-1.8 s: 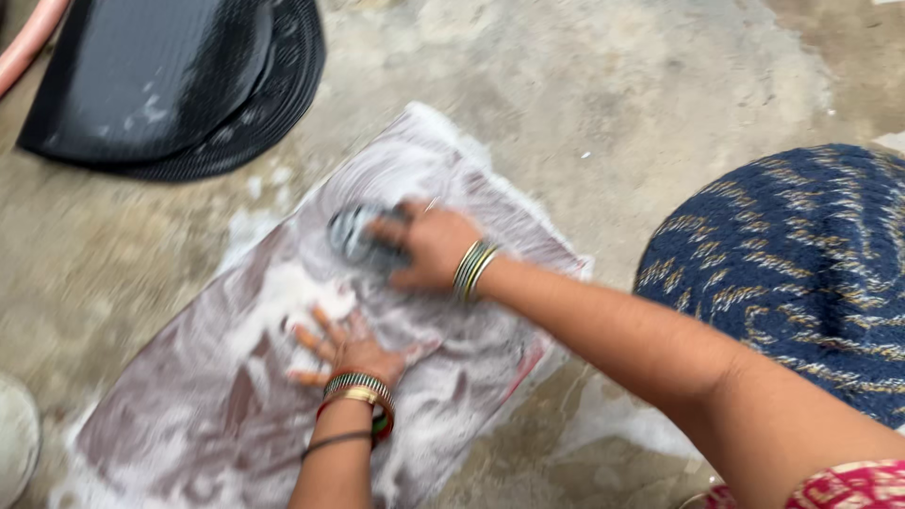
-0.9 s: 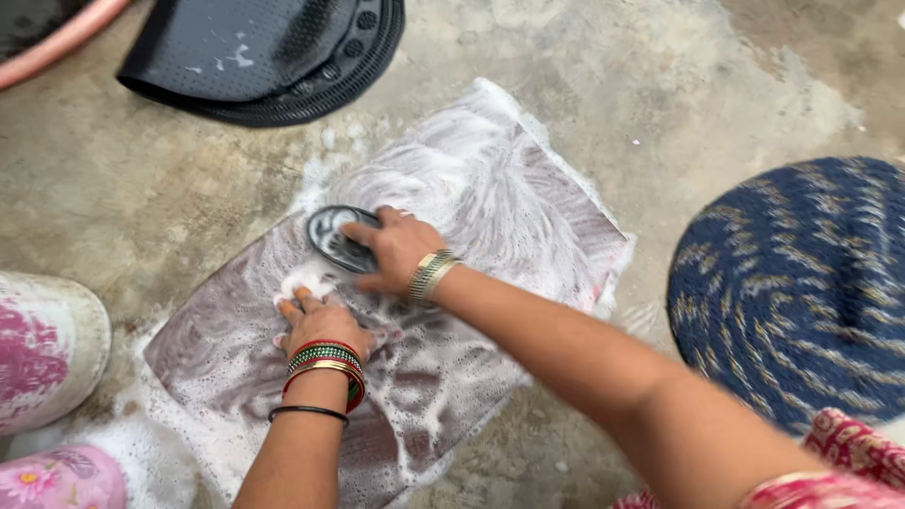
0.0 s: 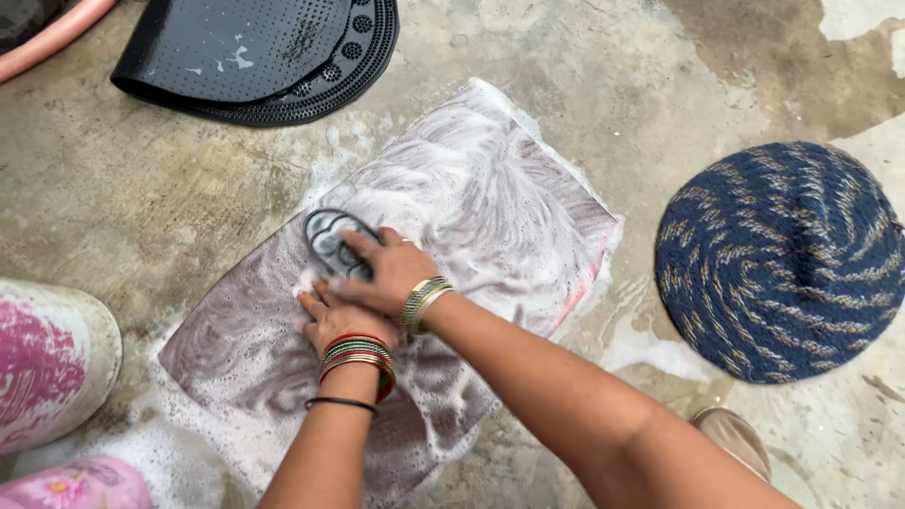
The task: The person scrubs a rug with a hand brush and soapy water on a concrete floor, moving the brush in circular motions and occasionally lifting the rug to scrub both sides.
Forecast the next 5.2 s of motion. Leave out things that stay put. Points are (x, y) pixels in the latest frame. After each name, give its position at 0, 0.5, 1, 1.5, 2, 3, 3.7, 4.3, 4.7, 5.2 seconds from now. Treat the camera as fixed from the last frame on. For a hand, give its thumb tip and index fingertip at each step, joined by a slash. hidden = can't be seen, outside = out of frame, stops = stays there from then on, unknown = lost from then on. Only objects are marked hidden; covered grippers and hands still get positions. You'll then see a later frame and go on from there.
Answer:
dark oval scrub brush: (344, 247) (357, 226) (345, 292) (272, 303) (235, 278) (351, 304) (267, 328) (274, 303) (254, 394) (210, 404)
left hand: (396, 316)/(344, 278) (390, 260)/(342, 222) (376, 311)/(334, 277) (312, 312)/(248, 299) (275, 293)/(233, 278) (377, 328)/(343, 301) (301, 346)/(256, 324) (311, 319)/(264, 302) (294, 403)/(234, 401) (256, 405)/(195, 399)
right hand: (348, 276)/(355, 222) (401, 293)/(414, 242) (399, 293)/(414, 245) (399, 298)/(414, 250) (405, 296)/(419, 249) (398, 301)/(413, 252) (403, 302)/(417, 253) (375, 363)/(359, 317) stops

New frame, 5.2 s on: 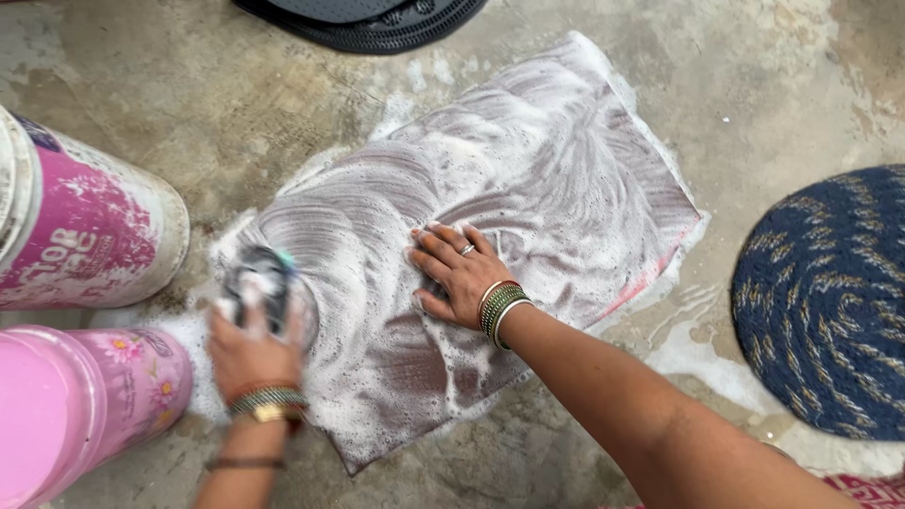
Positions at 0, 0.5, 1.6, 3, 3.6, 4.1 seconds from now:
dark oval scrub brush: (260, 293) (252, 253) (324, 255) (352, 171) (372, 174) (379, 195)
left hand: (301, 304)/(248, 285) (292, 262)/(244, 237) (355, 275)/(315, 249) (378, 200)/(345, 163) (405, 200)/(370, 163) (444, 317)/(382, 280)
right hand: (418, 294)/(413, 248) (416, 297)/(409, 251) (414, 299)/(409, 253) (416, 299)/(414, 250) (418, 303)/(418, 258) (356, 238)/(391, 163)

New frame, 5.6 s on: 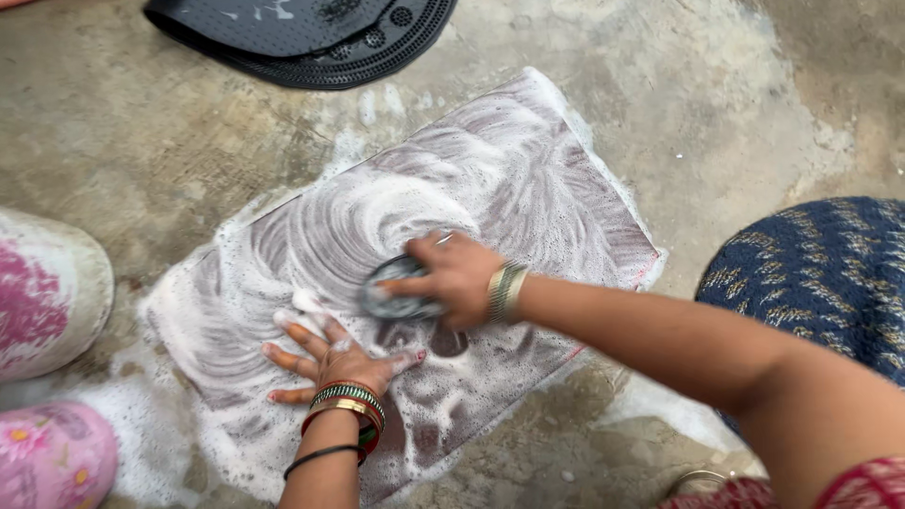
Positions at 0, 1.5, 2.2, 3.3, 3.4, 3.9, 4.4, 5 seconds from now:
dark oval scrub brush: (404, 290) (457, 241) (403, 199) (485, 222) (525, 239) (460, 199) (434, 149) (458, 149)
left hand: (422, 360)/(316, 313) (454, 316)/(369, 255) (455, 313)/(365, 256) (495, 302)/(438, 232) (499, 300)/(440, 224) (493, 291)/(435, 229) (500, 289)/(439, 224) (493, 298)/(438, 221)
right hand: (434, 320)/(379, 289) (469, 268)/(436, 236) (414, 234)/(387, 182) (505, 255)/(472, 211) (544, 264)/(505, 222) (473, 228)/(449, 184) (437, 181)/(423, 132) (473, 181)/(459, 124)

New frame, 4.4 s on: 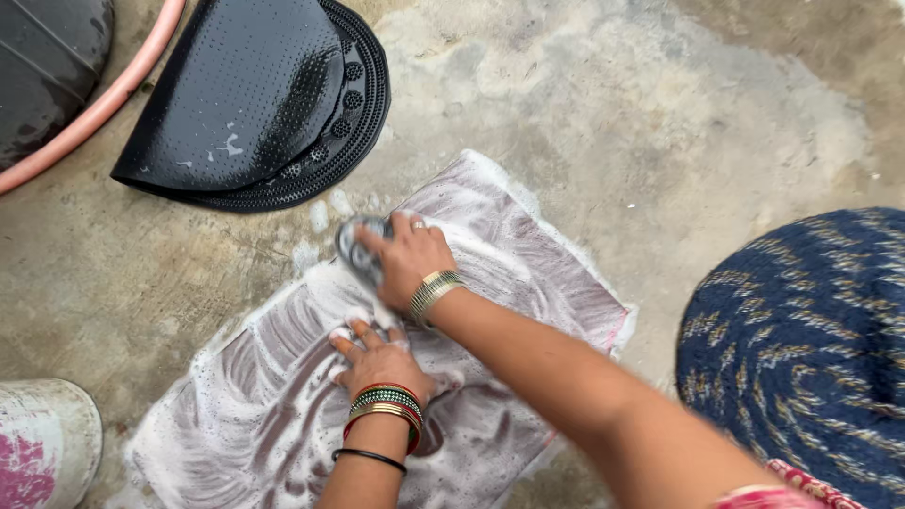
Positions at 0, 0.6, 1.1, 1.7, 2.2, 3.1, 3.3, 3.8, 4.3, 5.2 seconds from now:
dark oval scrub brush: (371, 252) (395, 247) (468, 179) (545, 266) (526, 366) (550, 376) (422, 480) (492, 435) (573, 362) (449, 458)
left hand: (453, 383)/(388, 322) (447, 393)/(387, 318) (447, 394)/(391, 319) (452, 396)/(389, 338) (445, 495)/(389, 414) outside/(370, 433) outside/(374, 439) outside/(379, 433) outside/(381, 432) outside/(375, 442)
right hand: (378, 281)/(357, 238) (416, 274)/(393, 223) (471, 209)/(464, 161) (545, 300)/(529, 247) (544, 401)/(517, 345) (558, 424)/(560, 358) outside/(418, 460) (502, 497)/(496, 410) (558, 402)/(583, 335) (473, 503)/(433, 439)

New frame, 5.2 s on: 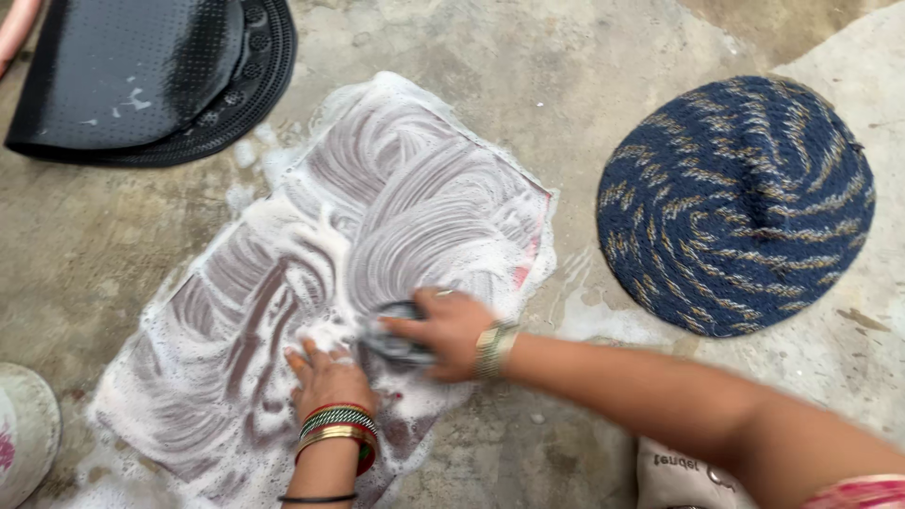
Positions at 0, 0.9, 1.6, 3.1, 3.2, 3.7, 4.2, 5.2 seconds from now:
dark oval scrub brush: (397, 335) (441, 235) (430, 250) (402, 282) (408, 308) (402, 301) (388, 312) (371, 312)
left hand: (386, 397)/(332, 346) (375, 381)/(333, 337) (391, 395)/(327, 344) (369, 376)/(321, 326) (373, 372)/(315, 326) (388, 381)/(314, 312) (389, 385)/(314, 315) (387, 383)/(317, 332)
right hand: (426, 368)/(380, 321) (467, 267)/(423, 226) (465, 286)/(413, 245) (443, 320)/(383, 255) (459, 330)/(379, 287) (445, 326)/(379, 288) (431, 334)/(371, 302) (424, 342)/(369, 305)

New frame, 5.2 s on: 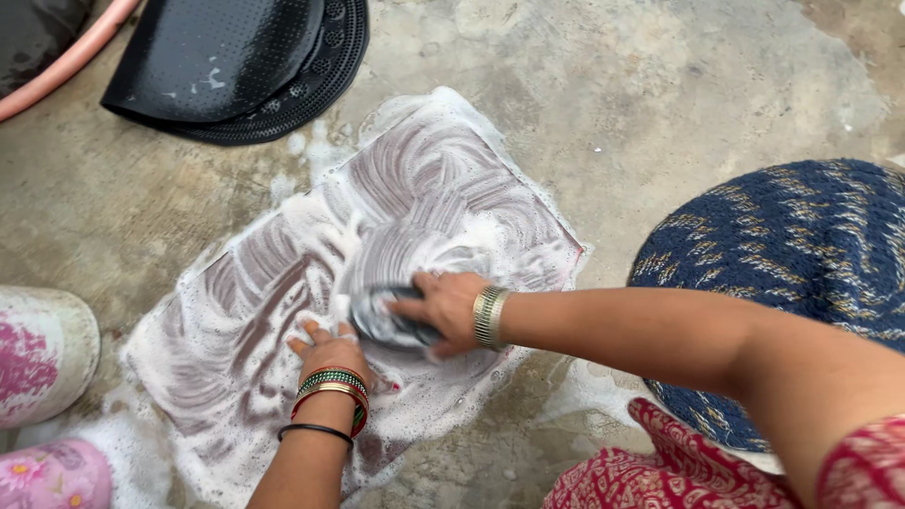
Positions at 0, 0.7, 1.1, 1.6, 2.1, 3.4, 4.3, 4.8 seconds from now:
dark oval scrub brush: (394, 317) (461, 284) (446, 314) (457, 317) (446, 314) (514, 230) (437, 306) (420, 287)
left hand: (394, 388)/(343, 320) (389, 383)/(340, 301) (396, 385)/(338, 293) (400, 387)/(342, 298) (403, 374)/(337, 323) (399, 372)/(359, 280) stops
right hand: (438, 360)/(395, 308) (498, 319)/(444, 272) (489, 348)/(434, 302) (494, 356)/(445, 303) (491, 357)/(441, 305) (530, 287)/(503, 221) (480, 354)/(434, 295) (452, 335)/(408, 268)

